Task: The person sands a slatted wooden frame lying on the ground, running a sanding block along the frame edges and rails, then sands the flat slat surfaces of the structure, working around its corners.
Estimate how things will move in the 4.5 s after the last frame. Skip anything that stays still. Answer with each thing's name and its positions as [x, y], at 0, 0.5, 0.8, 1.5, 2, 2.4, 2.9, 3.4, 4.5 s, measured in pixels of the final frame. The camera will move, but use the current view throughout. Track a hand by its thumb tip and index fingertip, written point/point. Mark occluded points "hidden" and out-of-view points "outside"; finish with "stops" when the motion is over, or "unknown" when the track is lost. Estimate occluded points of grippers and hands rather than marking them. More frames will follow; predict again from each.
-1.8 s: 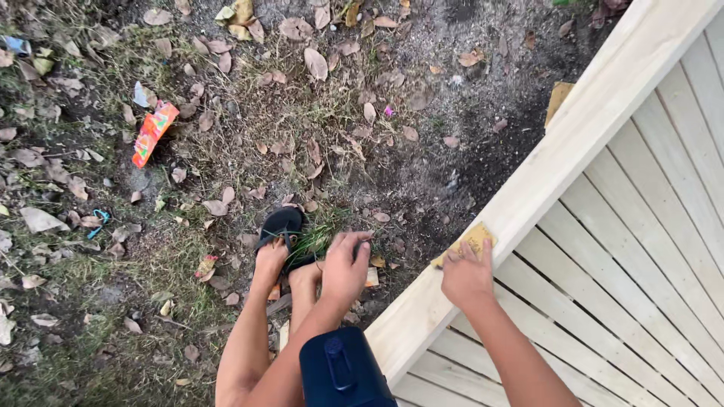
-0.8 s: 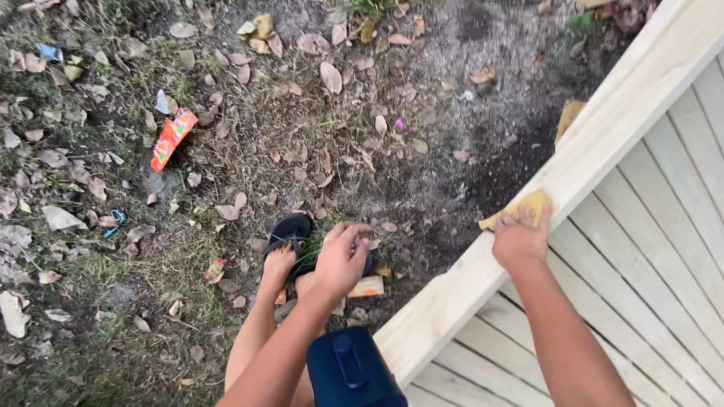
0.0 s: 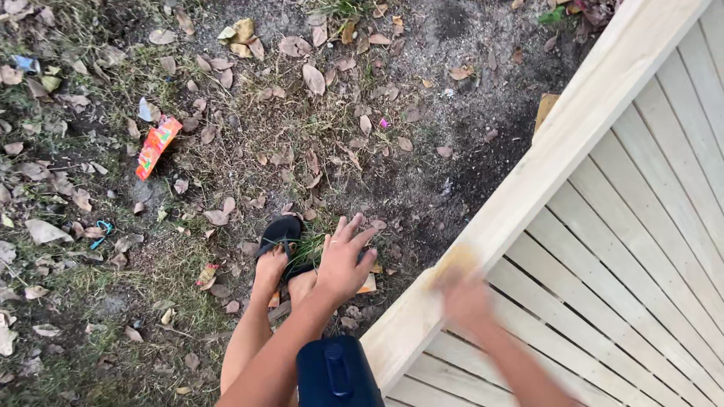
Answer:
yellow and black sandpaper: [455, 266] [464, 253] [410, 320] [392, 294] [446, 190] [459, 235] [431, 258] [421, 264] [483, 192]
left hand: [374, 254]/[376, 230] [384, 255]/[388, 234] [382, 256]/[386, 236] [393, 244]/[391, 216] [453, 200]/[444, 211] [467, 248]/[468, 230] [310, 236]/[308, 229] [300, 238]/[299, 226] [486, 201]/[478, 200]
right hand: [450, 281]/[459, 269] [455, 268]/[456, 257] [410, 316]/[423, 290] [401, 299]/[402, 302] [539, 204]/[542, 196] [511, 210]/[536, 199] [496, 215]/[527, 204] stops

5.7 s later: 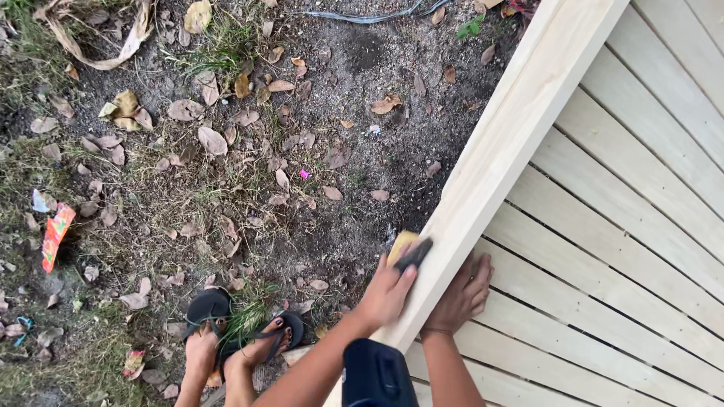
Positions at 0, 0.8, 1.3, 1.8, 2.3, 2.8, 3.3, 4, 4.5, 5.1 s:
yellow and black sandpaper: [408, 251] [434, 210] outside outside [336, 392] [366, 323] [365, 321] [355, 336] [347, 363] [379, 352]
left hand: [413, 268]/[418, 246] [435, 224]/[430, 233] [229, 328]/[231, 309] [239, 349]/[243, 323] [211, 336]/[220, 313] stops
right hand: [437, 267]/[470, 251] [437, 265]/[472, 248] [461, 250]/[493, 234] [404, 398]/[438, 389] [405, 399]/[442, 386] [409, 392]/[442, 384] [409, 388]/[440, 383] [411, 387]/[442, 381] stops

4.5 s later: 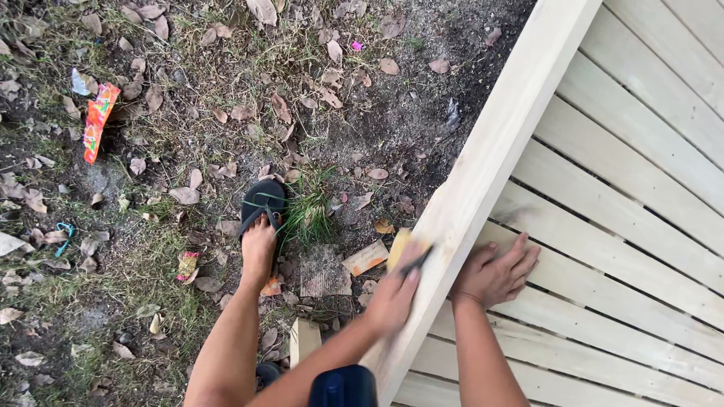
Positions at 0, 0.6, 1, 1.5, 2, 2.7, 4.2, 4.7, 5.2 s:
yellow and black sandpaper: [409, 253] [445, 234] [462, 234] [437, 218] [422, 216] [463, 165] [421, 166] [276, 317] [304, 318]
left hand: [269, 226]/[276, 213] [269, 227]/[274, 211] [271, 226]/[276, 211] [275, 226]/[280, 210] [427, 236]/[427, 250] [452, 204]/[482, 178] [406, 184]/[418, 187] [356, 319]/[355, 311] [323, 333]/[320, 336]
right hand: [493, 244]/[526, 235] [494, 243]/[526, 234] [497, 240]/[527, 232] [493, 242]/[526, 233] [482, 249]/[515, 240] [438, 267]/[473, 257] [414, 257]/[436, 273] [277, 329]/[278, 304] [306, 324]/[315, 315]

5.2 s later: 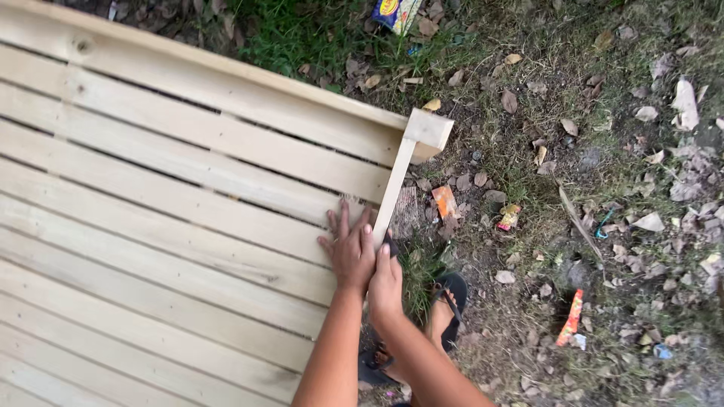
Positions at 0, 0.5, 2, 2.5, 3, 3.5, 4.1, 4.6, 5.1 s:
yellow and black sandpaper: [388, 241] [388, 219] [393, 213] [379, 254] [369, 292] [358, 332] [404, 193] [417, 170] [411, 191]
left hand: [369, 224]/[369, 205] [364, 248]/[357, 228] [362, 256]/[356, 235] [363, 254]/[358, 234] [366, 256]/[352, 234] [363, 249]/[357, 232] [370, 259]/[364, 240] [379, 241]/[372, 222] [400, 185]/[374, 158]
right hand: [387, 245]/[377, 234] [389, 215]/[396, 196] [396, 209]/[397, 193] [382, 260]/[382, 238] [376, 273]/[375, 251] [364, 315]/[362, 292] [405, 191]/[394, 187] [417, 161]/[404, 160] [415, 180]/[399, 183]

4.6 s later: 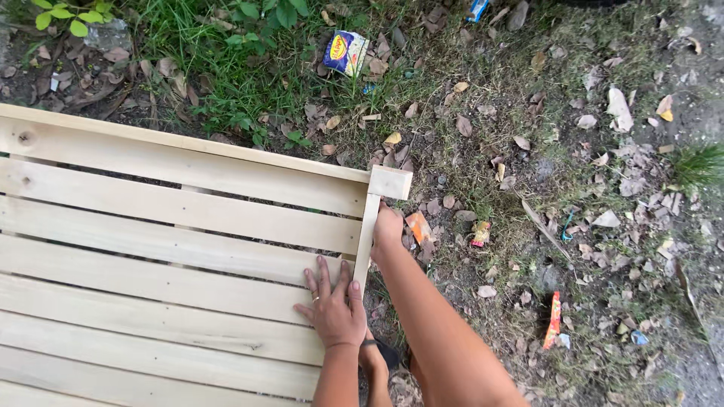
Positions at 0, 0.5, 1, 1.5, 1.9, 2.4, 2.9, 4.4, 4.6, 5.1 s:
yellow and black sandpaper: [382, 205] [379, 228] hidden hidden hidden hidden hidden hidden [370, 241] [372, 237]
left hand: [355, 280]/[345, 261] [368, 222]/[339, 199] [360, 226]/[341, 210] [356, 236]/[334, 219] [356, 239]/[335, 224] [355, 240]/[335, 225] [354, 241]/[334, 225] [356, 241]/[329, 222] stops
right hand: [381, 196]/[369, 195] [381, 216]/[367, 221] [375, 245]/[363, 233] [370, 235]/[360, 224] [371, 227]/[360, 220] [375, 213]/[362, 213] [368, 233]/[358, 235] [353, 261]/[352, 250] [366, 236]/[370, 221] [373, 216]/[358, 217]

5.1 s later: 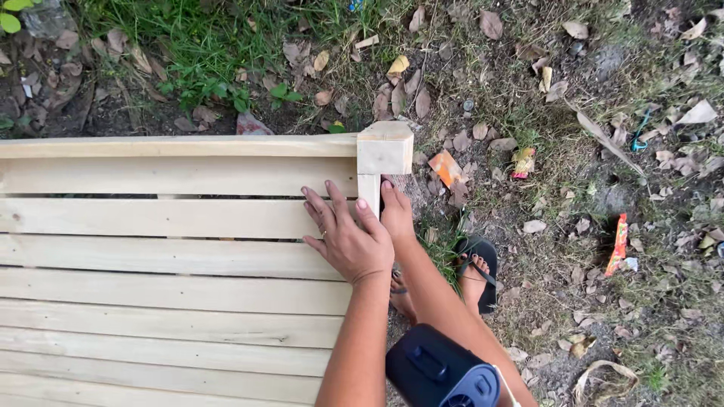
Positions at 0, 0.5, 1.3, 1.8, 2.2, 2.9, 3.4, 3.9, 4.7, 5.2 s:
yellow and black sandpaper: [384, 190] hidden hidden hidden hidden hidden hidden hidden [386, 265] [393, 188]
left hand: [361, 201]/[328, 182] [362, 200]/[329, 182] [362, 202]/[332, 185] [362, 198]/[332, 181] [362, 198]/[332, 181] [362, 203]/[338, 183] [361, 205]/[337, 186] [360, 204]/[338, 184] [335, 206]/[314, 178] [341, 230]/[314, 207]
right hand: [379, 167]/[365, 168] [377, 164]/[369, 171] [381, 231]/[369, 220] [385, 231]/[369, 220] [388, 263]/[374, 250] [384, 184]/[381, 165] [378, 179]/[376, 158] [377, 183]/[374, 162] [382, 227]/[380, 194] [391, 177]/[386, 155]

